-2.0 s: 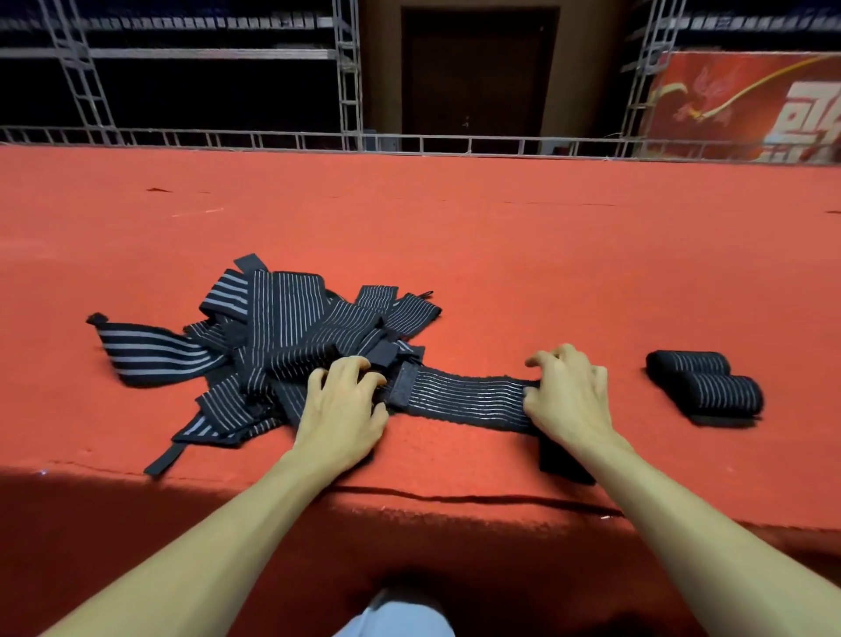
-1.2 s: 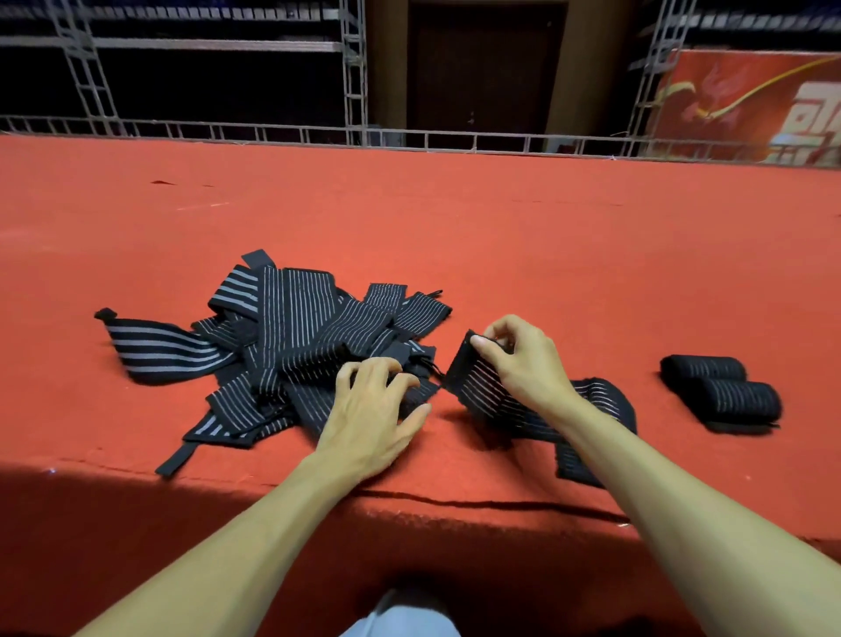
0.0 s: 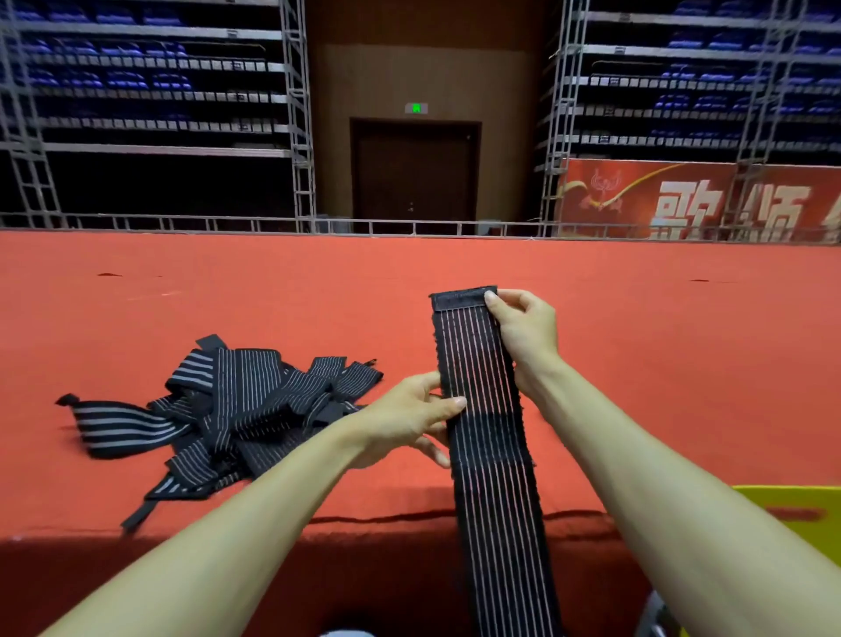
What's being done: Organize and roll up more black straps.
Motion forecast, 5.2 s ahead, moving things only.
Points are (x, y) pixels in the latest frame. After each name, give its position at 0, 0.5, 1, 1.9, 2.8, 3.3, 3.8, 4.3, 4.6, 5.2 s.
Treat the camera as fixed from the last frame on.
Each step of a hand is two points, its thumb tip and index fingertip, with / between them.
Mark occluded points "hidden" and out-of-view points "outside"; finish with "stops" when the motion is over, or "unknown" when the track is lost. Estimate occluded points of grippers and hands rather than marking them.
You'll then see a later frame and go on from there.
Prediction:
black strap with thin white stripes: (491, 453) (504, 472) (513, 499) stops
black strap with thin white stripes: (269, 431) (269, 431) (269, 431) (269, 431) (296, 420) (336, 401) (389, 367) (407, 434) (420, 495) (434, 470)
left hand: (466, 396)/(478, 390) (483, 444)/(491, 443) (473, 428)/(459, 426) (268, 429)/(259, 401) (268, 425)/(262, 409) (271, 408)/(287, 396) (392, 315)/(422, 337) (455, 324)/(453, 327) (437, 378)/(442, 381) (425, 418)/(418, 437)
right hand: (484, 292)/(487, 294) (496, 366)/(499, 368) (488, 394)/(492, 396) (316, 407)/(312, 409) (332, 421)/(336, 424) (370, 378)/(366, 383) (417, 303)/(413, 300) (484, 284)/(484, 291) (457, 339)/(459, 339) (448, 388)/(445, 385)

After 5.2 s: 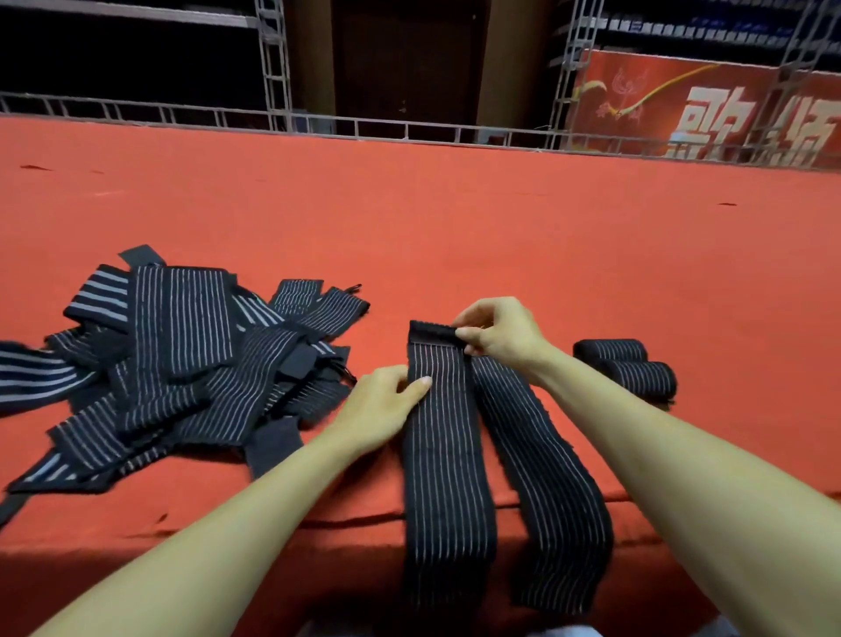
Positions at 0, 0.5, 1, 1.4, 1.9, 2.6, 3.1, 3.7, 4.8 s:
black strap with thin white stripes: (552, 479) (552, 479) (552, 479) (545, 474) (546, 470) (580, 456) (490, 511) (435, 458) (438, 456)
black strap with thin white stripes: (447, 466) (443, 461) (452, 479) (452, 512) (452, 512) (452, 512) (452, 512) (452, 512) (478, 466)
left hand: (428, 375)/(418, 401) (423, 377)/(400, 368) (472, 381)/(472, 385) (516, 410)/(498, 400) (516, 410)/(493, 394) (560, 410)/(563, 402) (484, 438)/(493, 423) (402, 363)/(403, 357) (401, 340)/(402, 341)
right hand: (461, 333)/(456, 330) (443, 339)/(441, 338) (516, 356)/(515, 357) (509, 357)/(514, 360) (494, 361)/(507, 367) (566, 299)/(564, 268) (493, 278)/(484, 271) (447, 365)/(451, 366) (432, 346)/(433, 340)

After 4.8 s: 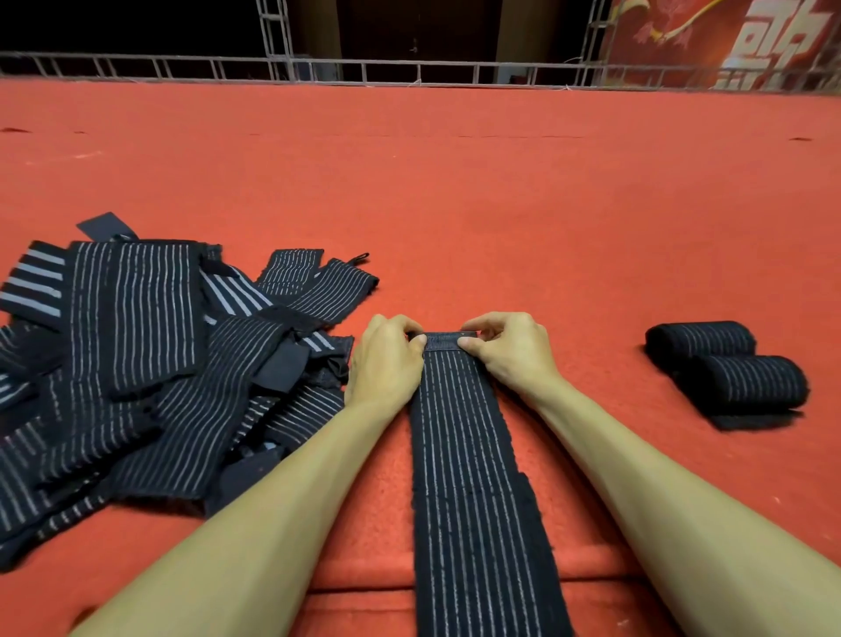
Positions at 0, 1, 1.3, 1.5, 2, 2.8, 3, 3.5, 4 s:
black strap with thin white stripes: (470, 486) (507, 585) hidden outside (480, 555) (476, 565) (478, 572) (480, 565) (477, 556)
black strap with thin white stripes: (528, 512) outside hidden outside (486, 577) (480, 580) (483, 589) (486, 581) (482, 573)
left hand: (419, 329)/(420, 328) (484, 291)/(479, 301) (585, 238)/(591, 287) (491, 338)/(497, 346) (450, 376)/(457, 373) (431, 399)/(442, 383) (431, 400)/(447, 387) (443, 389)/(445, 370) (430, 401)/(449, 391)
right hand: (459, 335)/(460, 326) (526, 294)/(530, 308) (665, 181)/(710, 239) (527, 306)/(536, 360) (474, 367)/(469, 389) (472, 386)/(466, 391) (474, 377)/(462, 397) (471, 407)/(476, 382) (475, 386)/(465, 395)

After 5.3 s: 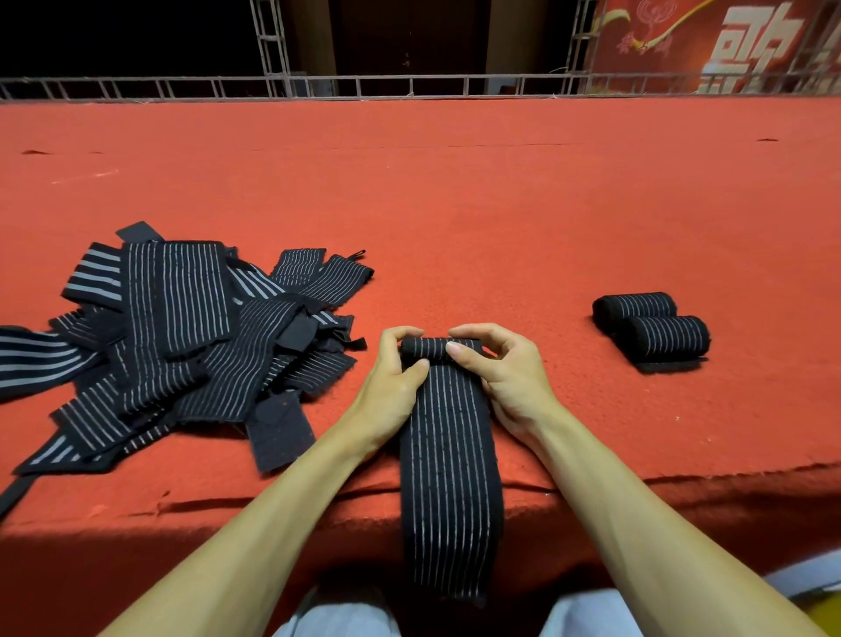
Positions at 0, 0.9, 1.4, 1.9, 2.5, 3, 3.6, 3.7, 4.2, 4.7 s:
black strap with thin white stripes: (449, 447) (451, 445) (450, 442) (450, 436) (449, 419) (447, 399) (438, 387) (437, 386) (434, 369) (428, 361)
black strap with thin white stripes: (449, 447) (451, 445) (450, 442) (450, 436) (449, 419) (447, 399) (438, 380) (437, 379) (434, 363) (428, 356)
left hand: (426, 356)/(425, 329) (430, 363)/(431, 330) (424, 357)/(426, 332) (432, 369)/(433, 332) (418, 358)/(418, 327) (439, 360)/(426, 312) (421, 360)/(418, 330) (420, 369)/(426, 333) (424, 348)/(417, 315) (404, 346)/(405, 331)
right hand: (445, 350)/(448, 336) (445, 345)/(444, 342) (445, 350)/(446, 334) (447, 339)/(441, 335) (445, 348)/(451, 323) (454, 338)/(452, 328) (456, 333)/(458, 313) (455, 323)/(450, 320) (454, 339)/(453, 326) (446, 369)/(450, 338)

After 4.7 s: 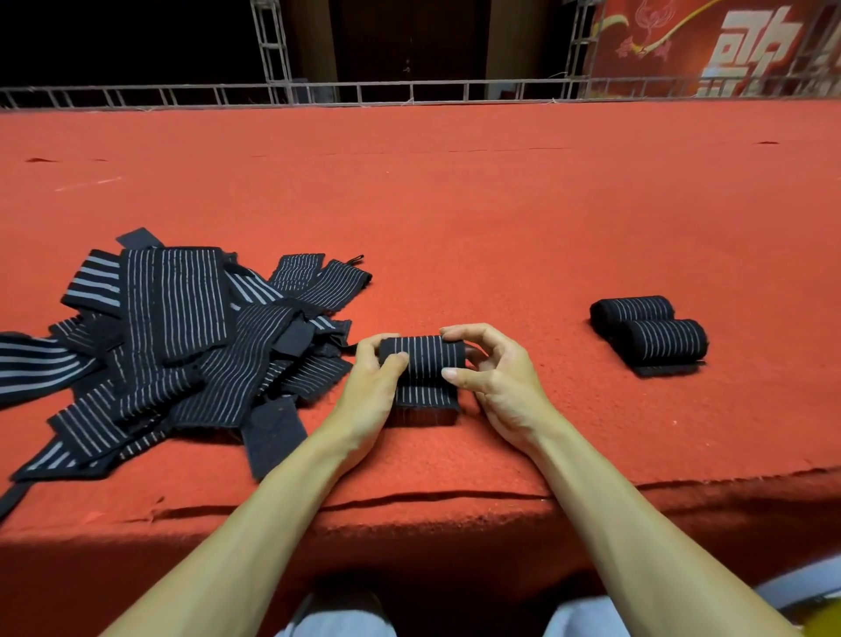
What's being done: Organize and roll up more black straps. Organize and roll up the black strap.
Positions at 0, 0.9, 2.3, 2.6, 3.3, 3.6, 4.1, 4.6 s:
black strap with thin white stripes: (424, 366) (431, 352) (663, 369) (714, 382) (705, 376) (702, 373) (696, 369) (696, 369)
black strap with thin white stripes: (424, 361) (431, 352) (663, 369) (714, 382) (705, 376) (702, 373) (696, 369) (696, 369)
black strap with thin white stripes: (236, 365) (236, 365) (236, 365) (236, 365) (236, 365) (236, 351) (352, 308) (405, 359)
left hand: (401, 351)/(402, 336) (416, 358)/(409, 321) (666, 374)/(643, 357) (583, 381)/(595, 363) (188, 371)/(212, 367) (182, 366)/(210, 355) (236, 382)/(259, 374) (388, 347)/(411, 372)
right hand: (442, 374)/(446, 343) (444, 356)/(446, 330) unknown

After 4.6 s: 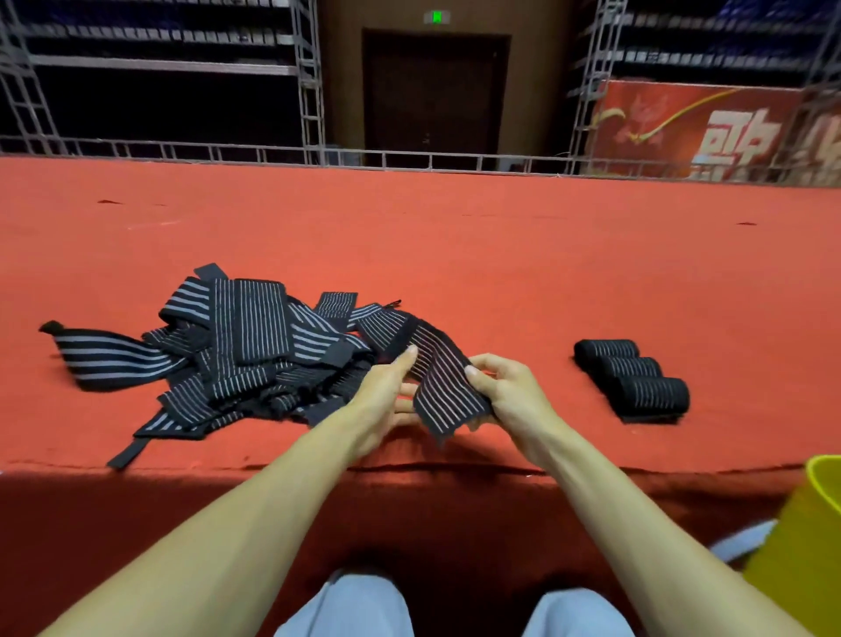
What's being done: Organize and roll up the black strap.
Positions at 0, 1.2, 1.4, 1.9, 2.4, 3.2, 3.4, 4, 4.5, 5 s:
black strap with thin white stripes: (431, 361) (433, 418) (424, 415) (431, 422) (438, 418) (426, 373) (435, 352) (449, 322) (544, 339) (543, 415)
left hand: (418, 354)/(434, 373) (363, 349)/(368, 341) (363, 345)/(367, 334) (357, 347)/(362, 339) (362, 344)/(363, 341) (410, 259)/(411, 251) (448, 219)/(448, 195) (473, 193)/(460, 149) (535, 230)/(549, 230) (535, 367)/(543, 368)
right hand: (462, 370)/(451, 376) (419, 345)/(414, 344) (392, 324)/(403, 322) (408, 333)/(408, 331) (428, 322)/(426, 320) (459, 234)/(480, 258) (466, 163)/(464, 229) (520, 115)/(514, 136) (519, 164)/(529, 168) (543, 295)/(526, 293)

